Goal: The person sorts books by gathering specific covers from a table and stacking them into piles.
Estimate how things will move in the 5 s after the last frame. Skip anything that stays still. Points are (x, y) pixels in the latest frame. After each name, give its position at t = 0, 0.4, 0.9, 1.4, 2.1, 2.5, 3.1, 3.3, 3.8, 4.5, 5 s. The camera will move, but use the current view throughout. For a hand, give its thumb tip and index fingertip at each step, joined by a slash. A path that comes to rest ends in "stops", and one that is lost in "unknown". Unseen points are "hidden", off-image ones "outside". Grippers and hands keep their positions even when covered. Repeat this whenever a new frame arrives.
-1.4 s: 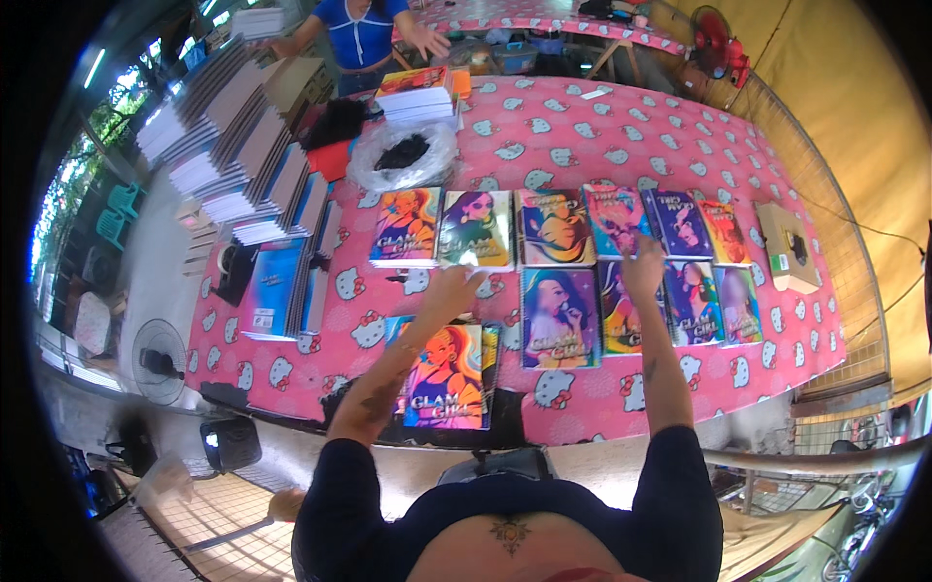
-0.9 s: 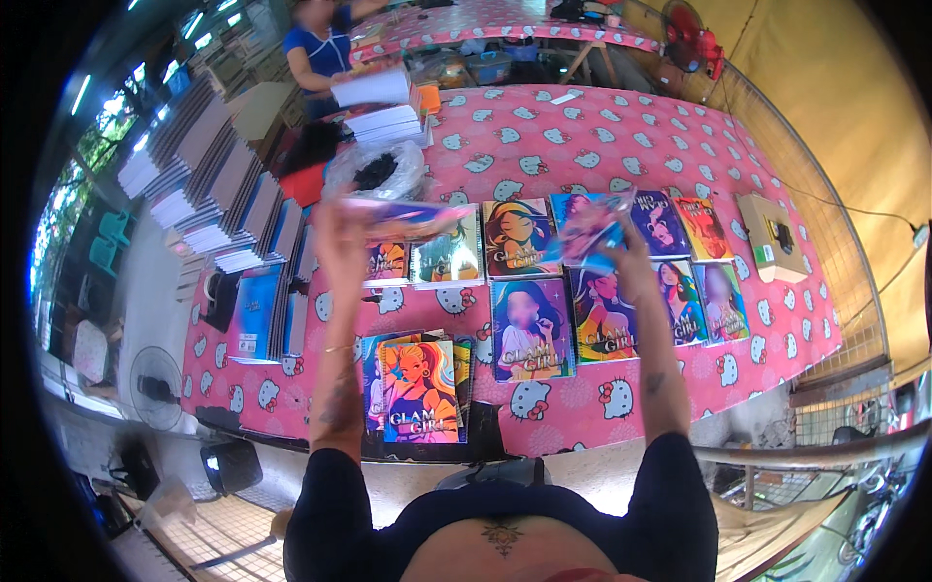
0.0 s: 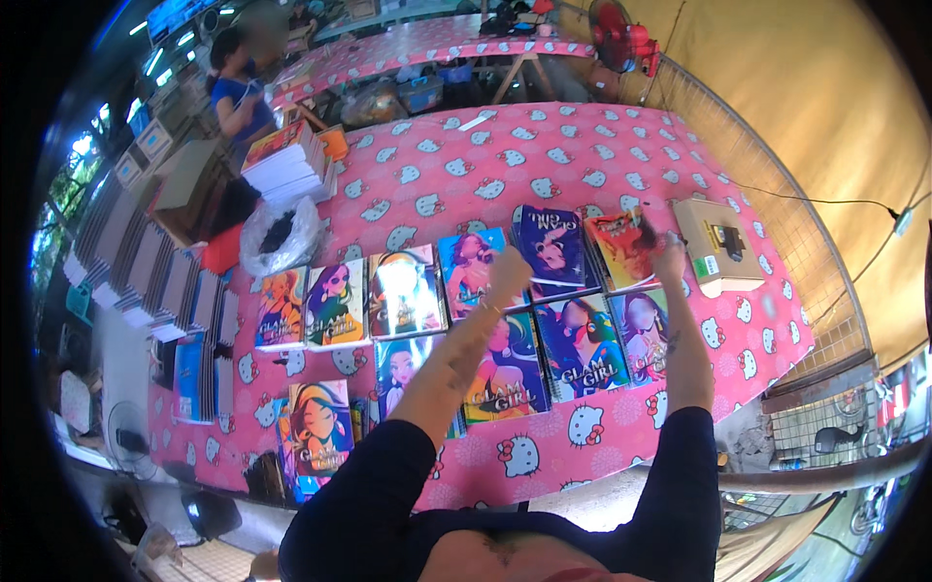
stack of spiral notebooks: (319, 441) (319, 441) (319, 441) (308, 444) (299, 447) (317, 480) (183, 381) (186, 370) stops
dark purple notebook: (550, 247) (212, 364) (303, 443) (272, 488) hidden hidden hidden hidden hidden hidden hidden
red and yellow notebook: (623, 249) (349, 398) (333, 470) hidden hidden hidden hidden hidden hidden hidden hidden
teal and navy notebook: (581, 345) (581, 345) (581, 345) (581, 345) (581, 345) (581, 345) (581, 345) (581, 345) (581, 345) (583, 343) (257, 392)
lilac and green notebook: (642, 332) (642, 332) (642, 332) (642, 332) (642, 332) (642, 332) (642, 332) (642, 332) (642, 332) (654, 335) (338, 415)
left hand: (528, 262)/(512, 258) (169, 294)/(164, 258) (298, 403)/(308, 407) (295, 462)/(269, 413) (339, 483)/(279, 427) (306, 491)/(288, 464) (157, 378)/(170, 377) (165, 367)/(178, 369) (157, 368)/(158, 366) (571, 385)/(582, 376) (272, 465)/(269, 448)
right hand: (655, 255)/(666, 236) (430, 408)/(440, 363) (355, 412)/(369, 405) (318, 468)/(334, 400) (327, 461)/(334, 418) (355, 432)/(328, 407) (207, 358)/(218, 358) (200, 344)/(214, 348) (229, 346)/(250, 345) (635, 355)/(644, 336) (384, 421)/(355, 420)

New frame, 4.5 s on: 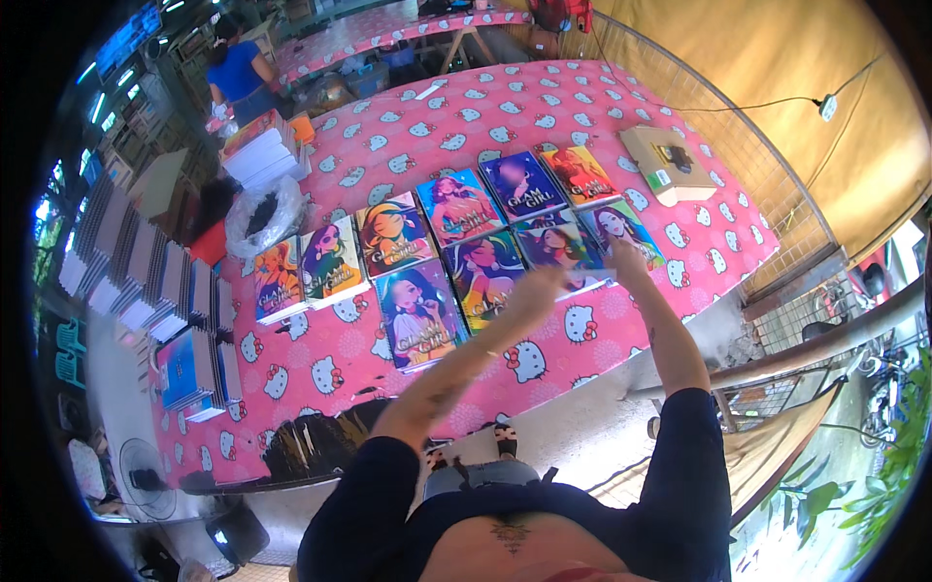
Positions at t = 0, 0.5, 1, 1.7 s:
teal and navy notebook: (558, 249) (264, 352) (332, 398) hidden
lilac and green notebook: (620, 236) (347, 358) (363, 366) hidden
violet notebook with pale girl cover: (421, 311) (421, 311) (417, 314) (251, 376)
navy and yellow notebook: (486, 276) (486, 276) (474, 293) (350, 388)
left hand: (556, 286)/(564, 276) (291, 424)/(285, 403) (425, 368)/(424, 343) (280, 432)/(273, 426)
right hand: (608, 258)/(611, 241) (391, 356)/(363, 360) (481, 295)/(471, 268) (388, 359)/(372, 357)

